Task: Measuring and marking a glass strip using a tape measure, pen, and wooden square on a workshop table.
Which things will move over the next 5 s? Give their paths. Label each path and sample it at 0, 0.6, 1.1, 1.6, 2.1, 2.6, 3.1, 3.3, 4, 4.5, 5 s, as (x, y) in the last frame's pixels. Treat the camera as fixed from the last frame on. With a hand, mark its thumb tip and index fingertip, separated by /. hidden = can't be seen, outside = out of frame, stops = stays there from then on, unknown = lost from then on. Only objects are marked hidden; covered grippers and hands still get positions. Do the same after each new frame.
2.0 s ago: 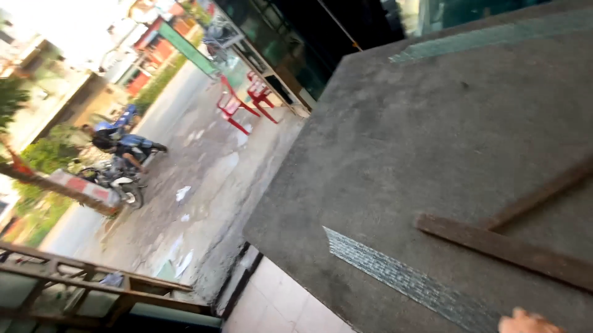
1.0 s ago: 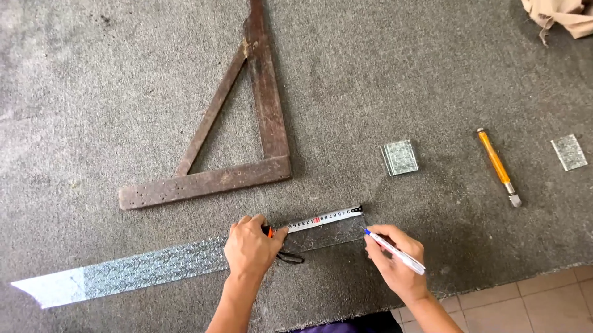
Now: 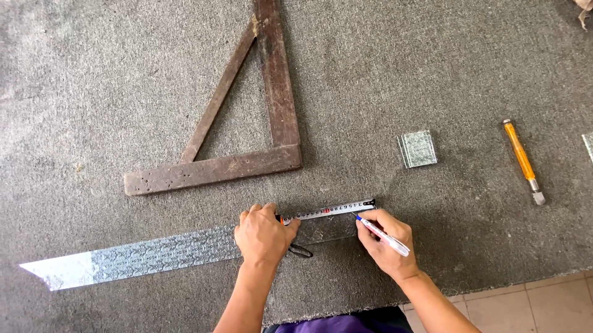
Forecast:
black and orange tape measure: (273, 222) (274, 221) (278, 244) (278, 242) (279, 242) (280, 242) (383, 257) (405, 253) (494, 237) stops
white pen with blue tip: (383, 236) (386, 234) (409, 278) (389, 265) (388, 261) (393, 261) (478, 180) (469, 176) stops
dark wooden square: (280, 85) (280, 85) (280, 85) (280, 85) (280, 85) (280, 85) (280, 85) (280, 85) (288, 100) (324, 166) (319, 161)
orange-handled glass cutter: (524, 162) (524, 162) (524, 162) (524, 162) (524, 162) (524, 162) (524, 162) (524, 162) (468, 239) (522, 258) (379, 251)
left hand: (300, 220)/(276, 215) (300, 220)/(276, 214) (307, 243)/(282, 239) (305, 242)/(281, 230) (306, 243)/(283, 237) (306, 243)/(281, 236) (455, 277)/(404, 263) (511, 242)/(463, 212) (263, 201)/(245, 174) (297, 271)/(283, 242) (302, 271)/(284, 246)
right hand: (359, 222)/(362, 223) (362, 222)/(364, 223) (379, 260)/(381, 257) (364, 246)/(365, 247) (364, 244)/(366, 245) (366, 245)/(369, 247) (467, 194)/(483, 217) (493, 169)/(511, 166) (442, 242)/(470, 221) (484, 246)/(500, 249) (352, 252)/(353, 254)

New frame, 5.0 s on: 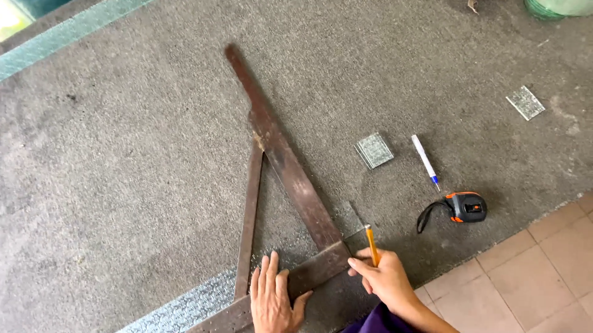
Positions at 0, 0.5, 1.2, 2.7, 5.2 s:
long patterned glass strip: (213, 294) (213, 294) (213, 294) (213, 294) outside
dark wooden square: (296, 188) (297, 187) (294, 189) (296, 189) (238, 129)
orange-handled glass cutter: (373, 252) (375, 248) (401, 243) (349, 237) (275, 289)
left hand: (312, 292)/(289, 274) (319, 290)/(292, 270) (320, 288)/(289, 243) (318, 285)/(279, 237) outside/(179, 329)
right hand: (352, 261)/(353, 262) (351, 259)/(354, 262) (396, 234)/(381, 248) (342, 229)/(345, 229) (263, 306)/(275, 307)

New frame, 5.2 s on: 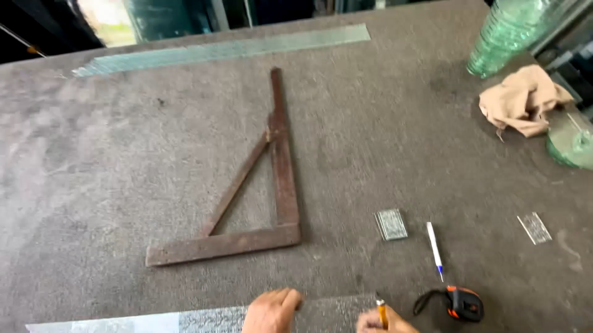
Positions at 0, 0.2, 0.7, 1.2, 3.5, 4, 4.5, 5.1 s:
long patterned glass strip: (213, 325) (292, 291) (311, 296) (319, 294) (348, 286) stops
black and orange tape measure: (464, 304) (464, 304) (464, 304) (464, 304) hidden (345, 294) (339, 284) (344, 284)
white pen with blue tip: (435, 250) (435, 250) (435, 250) (435, 250) hidden (557, 313) (534, 312) (470, 305)
orange-handled glass cutter: (383, 316) (499, 311) (500, 239) (562, 243) hidden (569, 253) stops
small patterned glass piece: hidden (483, 294) (482, 233) stops
left hand: (319, 322)/(295, 312) (392, 317)/(378, 289) (421, 317)/(408, 281) (421, 321)/(401, 282) unknown
right hand: (358, 330)/outside (477, 312)/(475, 324) (480, 241)/(497, 256) (546, 248)/(563, 240) unknown

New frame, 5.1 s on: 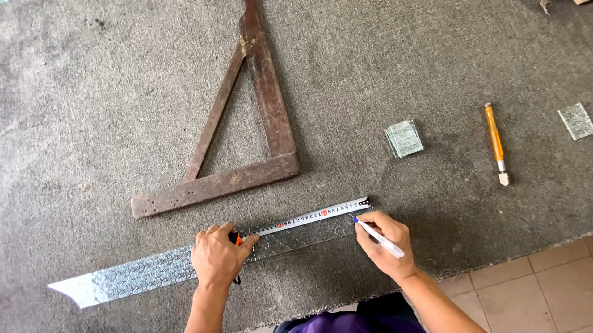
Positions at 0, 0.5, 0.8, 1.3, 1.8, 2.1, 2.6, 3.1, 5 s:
black and orange tape measure: (232, 240) (232, 240) (232, 240) (231, 239) (241, 262) (237, 260) (239, 257) (240, 257) (455, 208)
white pen with blue tip: (378, 237) (377, 234) (376, 234) (386, 232) (409, 270) (392, 264) (387, 254) (385, 252) (468, 154)
dark wooden square: (271, 99) (271, 99) (271, 99) (271, 99) (271, 99) (271, 99) (271, 99) (271, 99) (285, 95)
orange-handled glass cutter: (497, 144) (497, 144) (497, 144) (497, 144) (497, 144) (497, 144) (497, 144) (497, 144) (552, 135)
left hand: (259, 236)/(231, 228) (259, 236)/(233, 231) (259, 237)/(233, 231) (258, 235)/(234, 232) (266, 257)/(243, 253) (263, 258)/(241, 260) (265, 254)/(243, 254) (264, 255)/(243, 256) (258, 198)/(233, 165)
right hand: (358, 225)/(359, 225) (357, 225)/(358, 224) (356, 223)/(358, 225) (362, 224)/(363, 222) (381, 257)/(383, 253) (367, 251)/(368, 248) (365, 239)/(367, 240) (365, 240)/(366, 240) (530, 167)/(536, 159)

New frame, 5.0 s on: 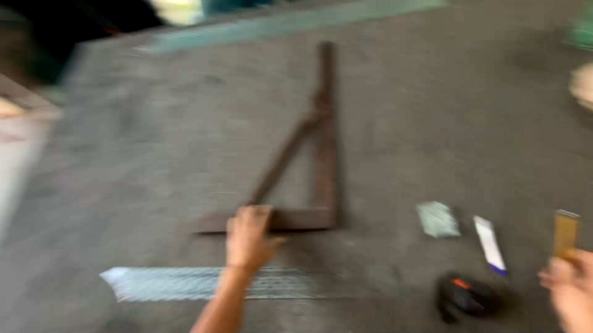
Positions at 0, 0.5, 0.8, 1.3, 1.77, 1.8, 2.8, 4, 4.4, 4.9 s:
dark wooden square: (324, 162) (321, 199) (319, 204) (335, 230) (347, 228) stops
orange-handled glass cutter: (564, 245) (416, 327) (398, 325) (407, 318) (391, 314) (391, 313) (391, 309) (421, 318) (383, 298) (375, 286)
left hand: (285, 243)/(271, 210) (269, 254)/(261, 260) (296, 303)/(285, 265) (292, 331)/(287, 295) (301, 325)/(302, 293) (302, 323)/(303, 293) (302, 322)/(297, 293) (322, 325)/(311, 272) stops
right hand: (550, 270)/(556, 264) (399, 331)/(399, 332) (382, 327)/(380, 331) (385, 318)/(382, 314) (368, 316)/(367, 318) (368, 314)/(367, 319) (367, 312)/(366, 316) (412, 309)/(406, 314) (376, 287)/(378, 286) (369, 275)/(374, 284)

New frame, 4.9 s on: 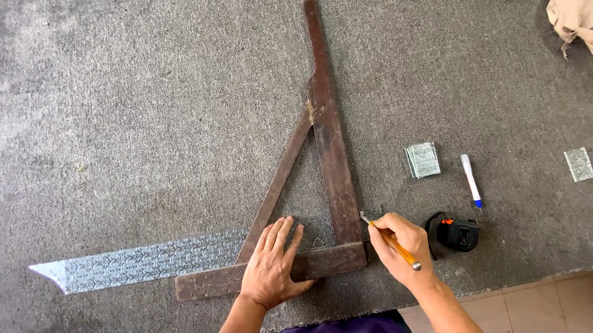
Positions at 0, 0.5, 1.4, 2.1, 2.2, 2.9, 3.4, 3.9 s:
long patterned glass strip: (211, 252) (211, 252) (211, 252) (228, 256) (231, 256) (210, 248) (216, 249) (216, 249)
black and orange tape measure: (458, 234) (458, 234) (458, 234) (458, 234) (458, 234) (458, 234) (467, 235) (394, 272)
dark wooden square: (335, 176) (336, 176) (321, 102) (306, 81) stops
orange-handled glass cutter: (390, 240) (388, 244) (392, 230) (410, 246) (412, 246) (451, 163) (512, 154) (495, 164)
left hand: (316, 280)/(301, 227) (316, 280)/(302, 226) (295, 200)/(288, 170) (344, 264)/(332, 229) (347, 265)/(334, 230) (353, 249)/(343, 209) (471, 266)/(478, 216) (400, 283)/(390, 263)
right hand: (371, 227)/(377, 236) (371, 227)/(380, 238) (379, 237)/(389, 237) (381, 256)/(390, 271) (385, 259)/(392, 272) (426, 169)/(437, 185) (505, 159)/(514, 147) (471, 193)/(476, 201)

